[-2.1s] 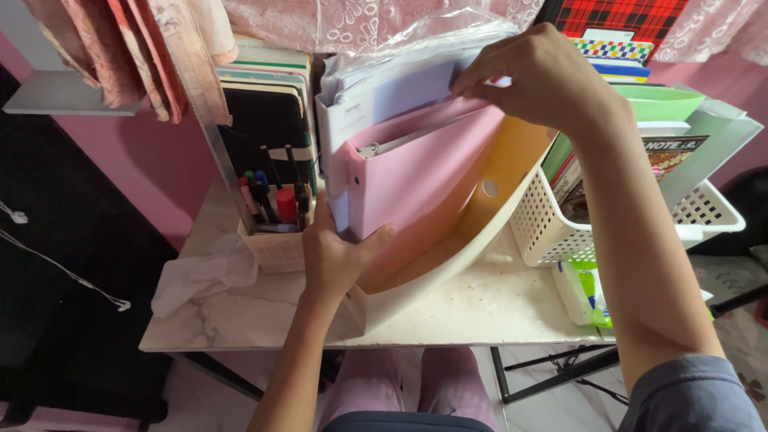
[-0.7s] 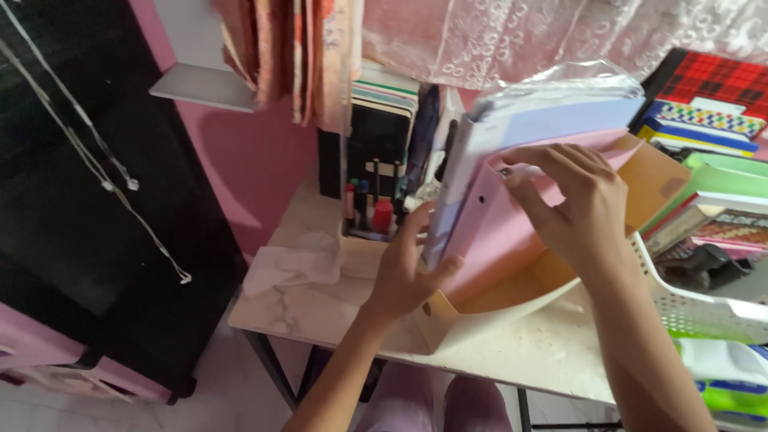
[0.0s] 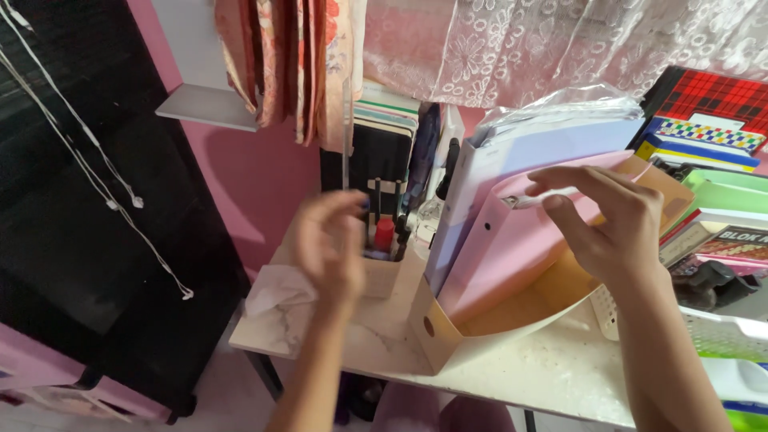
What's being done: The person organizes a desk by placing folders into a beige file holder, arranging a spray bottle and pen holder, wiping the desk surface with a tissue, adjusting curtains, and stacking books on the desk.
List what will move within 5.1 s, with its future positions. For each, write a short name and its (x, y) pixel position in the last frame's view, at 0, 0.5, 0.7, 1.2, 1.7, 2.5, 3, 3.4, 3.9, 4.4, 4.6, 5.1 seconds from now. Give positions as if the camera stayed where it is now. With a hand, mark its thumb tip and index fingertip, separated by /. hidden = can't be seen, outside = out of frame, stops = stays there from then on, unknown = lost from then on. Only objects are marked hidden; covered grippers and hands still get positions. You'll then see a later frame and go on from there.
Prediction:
pink ring binder: (522, 240) (515, 221) stops
floral curtain: (288, 66) (284, 43) (269, 1) outside outside outside outside stops
translucent white zip pouch: (449, 138) (449, 138) (449, 138) (449, 138) (449, 138) (449, 138) (449, 138) (428, 161) (428, 176) outside outside (574, 39)
dark blue mesh pouch: (424, 150) (424, 150) (424, 150) (424, 150) (424, 150) (424, 150) (424, 150) (409, 164) (403, 163) (425, 152) stops
left hand: (350, 215)/(349, 198) (328, 3)/(373, 14) outside (278, 5)/(258, 3) (315, 13)/(313, 8) outside (390, 61)/(382, 63) (428, 119)/(431, 131) (415, 139)/(418, 132) outside outside (612, 11)/(555, 6)
right hand: (545, 190)/(534, 186) (410, 206)/(355, 180) (398, 126)/(381, 133) (411, 97)/(415, 93) outside (439, 73)/(411, 42) (462, 130)/(437, 119) (431, 131)/(432, 135) (431, 157)/(427, 158) outside outside (608, 112)/(615, 88)

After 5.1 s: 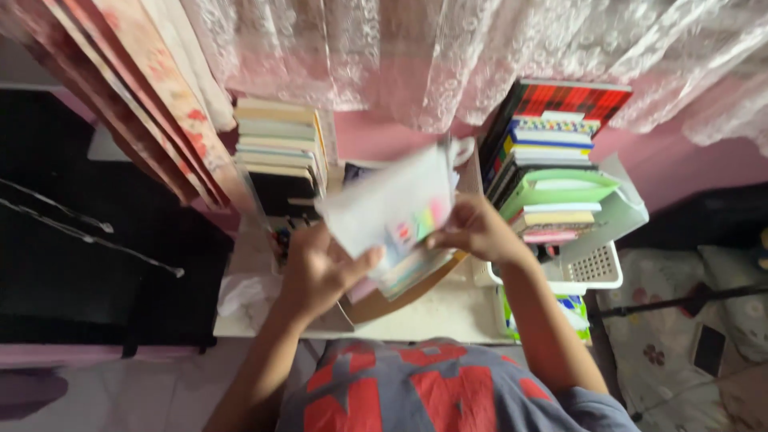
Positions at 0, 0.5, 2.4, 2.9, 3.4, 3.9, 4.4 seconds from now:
translucent white zip pouch: (390, 216) (371, 294) hidden hidden hidden hidden (373, 305)
dark blue mesh pouch: (358, 174) (358, 174) (374, 182) (371, 163) (366, 93) (320, 94) (281, 226)
left hand: (384, 250)/(361, 230) (358, 309)/(347, 302) (347, 179)/(346, 179) (351, 156)/(339, 150) (340, 116)/(320, 86) (292, 125)/(265, 83) (251, 230)/(205, 199)
right hand: (422, 244)/(429, 225) (393, 282)/(409, 278) (398, 203)/(395, 157) (395, 169)/(388, 152) (414, 81)/(406, 74) (397, 81)/(382, 71) (367, 204)/(358, 207)

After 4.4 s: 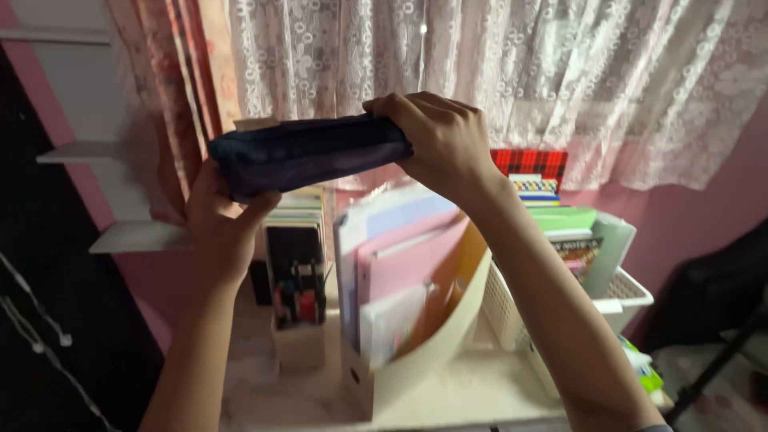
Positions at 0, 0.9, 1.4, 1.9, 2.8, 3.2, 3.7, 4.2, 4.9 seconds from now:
beige file holder: (420, 342) (420, 342) (420, 342) (420, 342) (420, 342) (420, 342) (437, 347) (450, 360) (430, 357)
pink ring binder: (402, 264) (402, 264) (402, 264) (402, 264) (402, 264) (402, 264) (409, 258) (468, 285) (457, 284)
lavender plastic folder: (378, 222) (378, 222) (378, 222) (378, 222) (378, 222) (378, 222) (369, 268) (447, 272) (429, 269)
translucent white zip pouch: (394, 322) (394, 322) (394, 322) (394, 322) (394, 322) (394, 322) (412, 311) (473, 320) (469, 320)
dark blue mesh pouch: (312, 154) (357, 274) (413, 260) (442, 253) (446, 309) (444, 292) (446, 295) hidden hidden
left hand: (276, 190)/(242, 152) (319, 293)/(286, 265) unknown
right hand: (385, 136)/(381, 114) (455, 349)/(478, 268) (428, 311)/(439, 285) (432, 306)/(436, 295) (452, 312)/(448, 299) (433, 309)/(480, 274) (444, 304)/(477, 270) (471, 276)/(488, 254) (492, 338)/(501, 351)

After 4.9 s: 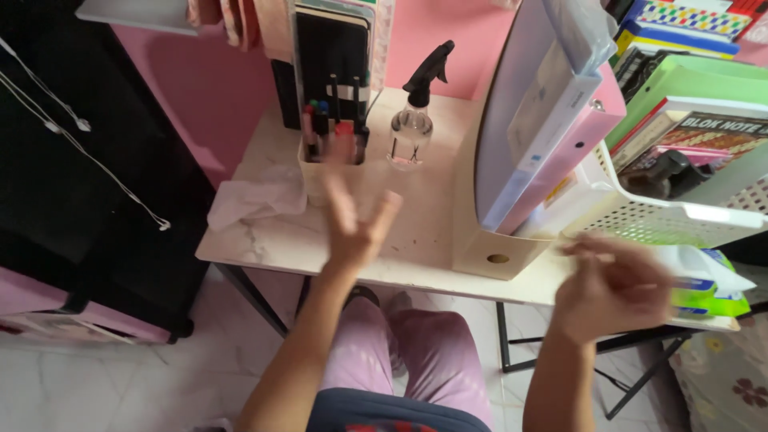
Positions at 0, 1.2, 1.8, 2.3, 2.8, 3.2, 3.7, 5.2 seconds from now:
beige file holder: (498, 234) (520, 226) (519, 205) (525, 148) stops
pink ring binder: (570, 150) (562, 120) (559, 103) (567, 62) (571, 63) (606, 62) stops
lavender plastic folder: (534, 120) (523, 103) (532, 86) (541, 37) (542, 40) (572, 48) stops
translucent white zip pouch: (570, 202) (569, 183) (569, 156) (572, 107) (576, 109) (603, 103) stops
clear spray bottle with black nozzle: (413, 120) (413, 120) (413, 120) (413, 120) (413, 120) (413, 120) (465, 175) outside
left hand: (403, 200)/(352, 143) (507, 219)/(450, 135) (520, 175)/(491, 128) (523, 124)/(506, 94) (529, 134)/(502, 109) (426, 162)/(383, 120) (471, 198)/(446, 169) (593, 274)/(583, 220)
right hand: (596, 232)/(604, 251) (473, 236)/(568, 211) (523, 187)/(576, 161) (533, 151)/(551, 155) (524, 159)/(556, 162) (397, 163)/(461, 122) (440, 216)/(485, 174) outside

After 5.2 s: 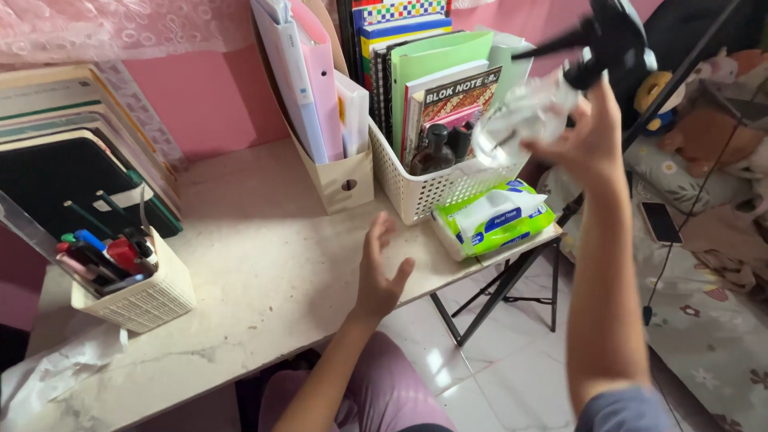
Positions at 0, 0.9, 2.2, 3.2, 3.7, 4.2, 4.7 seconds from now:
clear spray bottle with black nozzle: (546, 102) (490, 122) (481, 127) stops
cream pen holder with pens: (134, 286) (134, 286) (134, 286) (183, 273) (348, 241) (375, 211) (368, 205)
left hand: (415, 257)/(388, 215) (517, 150)/(487, 83) (308, 118)/(362, 88) (150, 279)/(126, 261) (332, 252)/(306, 221) (363, 238)/(337, 195) (286, 229)/(320, 211)
right hand: (515, 143)/(567, 64) (497, 144)/(502, 137) (371, 224)/(381, 163) (196, 287)/(183, 218) (362, 249)/(360, 216) (394, 222)/(401, 219) (315, 271)/(296, 233)

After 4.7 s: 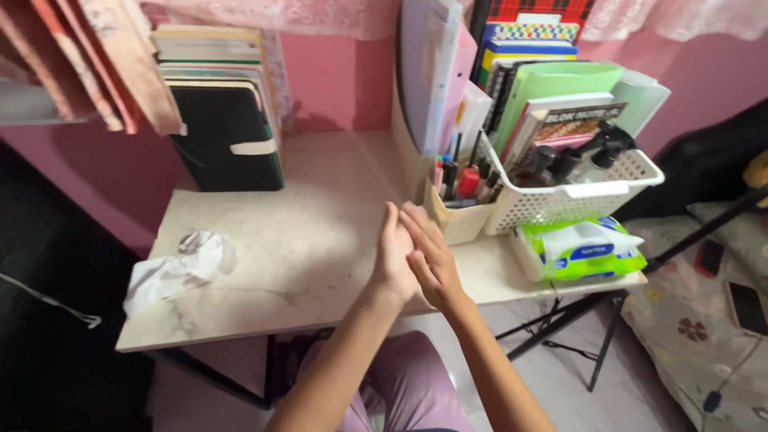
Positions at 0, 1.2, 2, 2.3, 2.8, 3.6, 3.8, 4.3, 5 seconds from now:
crumpled white tissue: (178, 269) (206, 261) (296, 204) (301, 150) (311, 178) (324, 152) (342, 136) (398, 190) (362, 267)
left hand: (385, 208)/(412, 202) (196, 264)/(201, 262) (348, 218)/(332, 186) (324, 160)/(320, 143) (356, 197)/(359, 171) (354, 159)/(347, 140) (379, 146)/(377, 129) (399, 208)/(397, 191) (343, 258)/(363, 265)
right hand: (413, 249)/(402, 212) (373, 255)/(368, 232) (409, 262)/(402, 241) (403, 263)/(400, 242) (342, 199)/(359, 170) (335, 178)/(343, 147) (333, 179)/(335, 148) (347, 172)/(339, 150) (420, 230)/(388, 236)

